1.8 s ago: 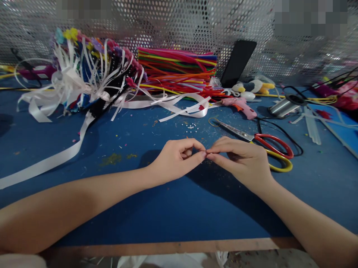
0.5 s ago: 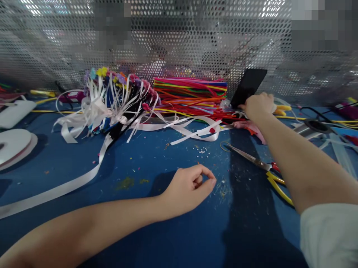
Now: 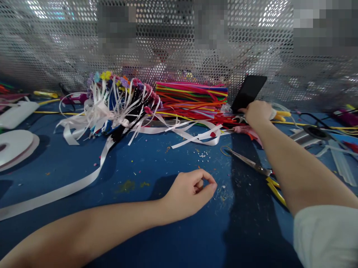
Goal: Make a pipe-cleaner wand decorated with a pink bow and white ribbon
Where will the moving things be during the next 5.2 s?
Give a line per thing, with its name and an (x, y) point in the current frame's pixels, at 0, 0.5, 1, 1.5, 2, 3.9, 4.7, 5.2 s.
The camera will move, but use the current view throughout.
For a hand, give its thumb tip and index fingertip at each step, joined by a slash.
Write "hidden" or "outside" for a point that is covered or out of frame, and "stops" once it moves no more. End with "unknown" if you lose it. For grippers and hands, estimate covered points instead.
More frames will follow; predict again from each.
right hand: (239, 108)/(250, 111) (257, 113)/(251, 107) (218, 194)/(210, 182) (220, 191)/(217, 189) (255, 119)/(252, 116) (265, 102)/(262, 89) (262, 106)/(257, 98) (261, 106)/(256, 99)

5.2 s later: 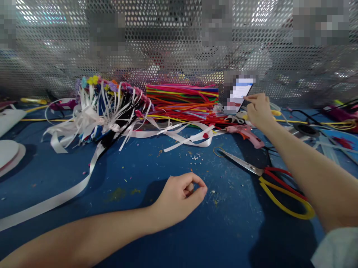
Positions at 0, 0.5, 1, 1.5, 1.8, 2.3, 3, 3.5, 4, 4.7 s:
left hand: (205, 189)/(203, 193) (205, 184)/(203, 188) (206, 196)/(203, 196) (207, 196)/(204, 197) (208, 198)/(205, 199) (210, 200)/(205, 200) (210, 201)/(206, 200) (210, 200)/(207, 199) stops
right hand: (251, 106)/(246, 99) (230, 131)/(221, 137) (212, 198)/(204, 198) (214, 199)/(210, 197) (212, 201)/(209, 197) (212, 202)/(210, 199) (213, 203)/(210, 197) (213, 201)/(211, 198) (224, 195)/(223, 193) (239, 185)/(235, 184)

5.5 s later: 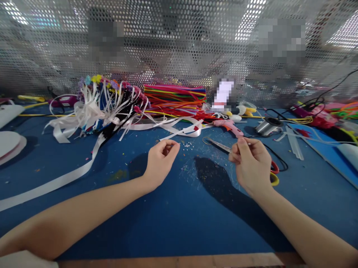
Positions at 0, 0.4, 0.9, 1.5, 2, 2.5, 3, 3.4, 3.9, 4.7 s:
left hand: (179, 145)/(178, 149) (185, 151)/(184, 155) (193, 160)/(193, 162) (192, 160)/(191, 162) (195, 165)/(195, 167) (181, 149)/(183, 148) (184, 150)/(183, 151) (193, 153)/(193, 158) (197, 160)/(193, 171) (198, 162)/(190, 171)
right hand: (239, 137)/(241, 142) (241, 136)/(218, 151) (208, 158)/(205, 164) (227, 162)/(222, 140) (206, 167)/(200, 166) (207, 159)/(207, 162) (202, 160)/(202, 163) (206, 156)/(208, 159) (204, 170)/(210, 176) (202, 171)/(207, 174)

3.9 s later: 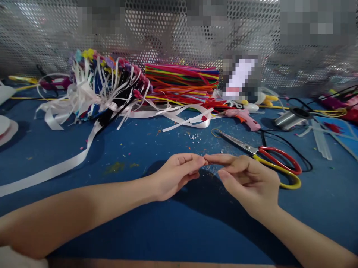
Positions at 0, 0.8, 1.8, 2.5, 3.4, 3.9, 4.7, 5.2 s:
left hand: (209, 158)/(202, 170) (210, 161)/(198, 170) (209, 165)/(204, 172) (199, 161)/(201, 158) (229, 213)/(237, 188) (200, 163)/(200, 175) (204, 166)/(207, 169) (202, 158)/(197, 165)
right hand: (218, 170)/(227, 180) (215, 171)/(222, 176) (212, 171)/(211, 173) (234, 149)/(233, 150) (253, 145)/(252, 150) (243, 137)/(243, 140) (220, 161)/(215, 160) (229, 146)/(232, 154)

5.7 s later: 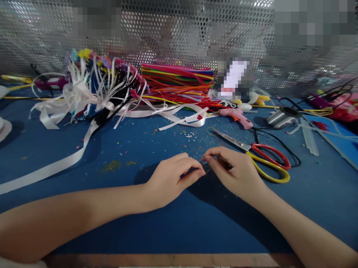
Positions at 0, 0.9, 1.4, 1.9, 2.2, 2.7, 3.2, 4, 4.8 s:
left hand: (202, 172)/(202, 174) (200, 166)/(201, 163) (197, 161)/(197, 166) (204, 171)/(200, 165) (203, 171)/(200, 167) (203, 165)/(200, 166) (201, 165)/(200, 166) (197, 161)/(197, 167) (204, 170)/(200, 164)
right hand: (207, 158)/(204, 159) (208, 161)/(204, 164) (204, 161)/(202, 165) (203, 163)/(201, 167) (204, 163)/(201, 167) (204, 164)/(201, 167) (205, 164)/(201, 167) (199, 160)/(199, 168) (202, 156)/(206, 165)

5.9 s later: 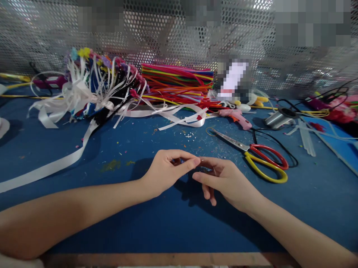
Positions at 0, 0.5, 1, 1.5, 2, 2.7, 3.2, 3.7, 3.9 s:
left hand: (199, 161)/(199, 162) (192, 156)/(190, 160) (189, 152)/(187, 157) (187, 147)/(185, 150) (184, 146)/(176, 155) (185, 139)/(179, 148) (185, 140)/(182, 151) (189, 145)/(191, 151) (191, 146)/(192, 152)
right hand: (191, 177)/(186, 161) (201, 166)/(198, 170) (226, 152)/(232, 165) (235, 135)/(238, 147) (217, 147)/(214, 142) (225, 139)/(221, 139) (240, 132)/(238, 135) (253, 126)/(250, 134) (252, 126)/(249, 136)

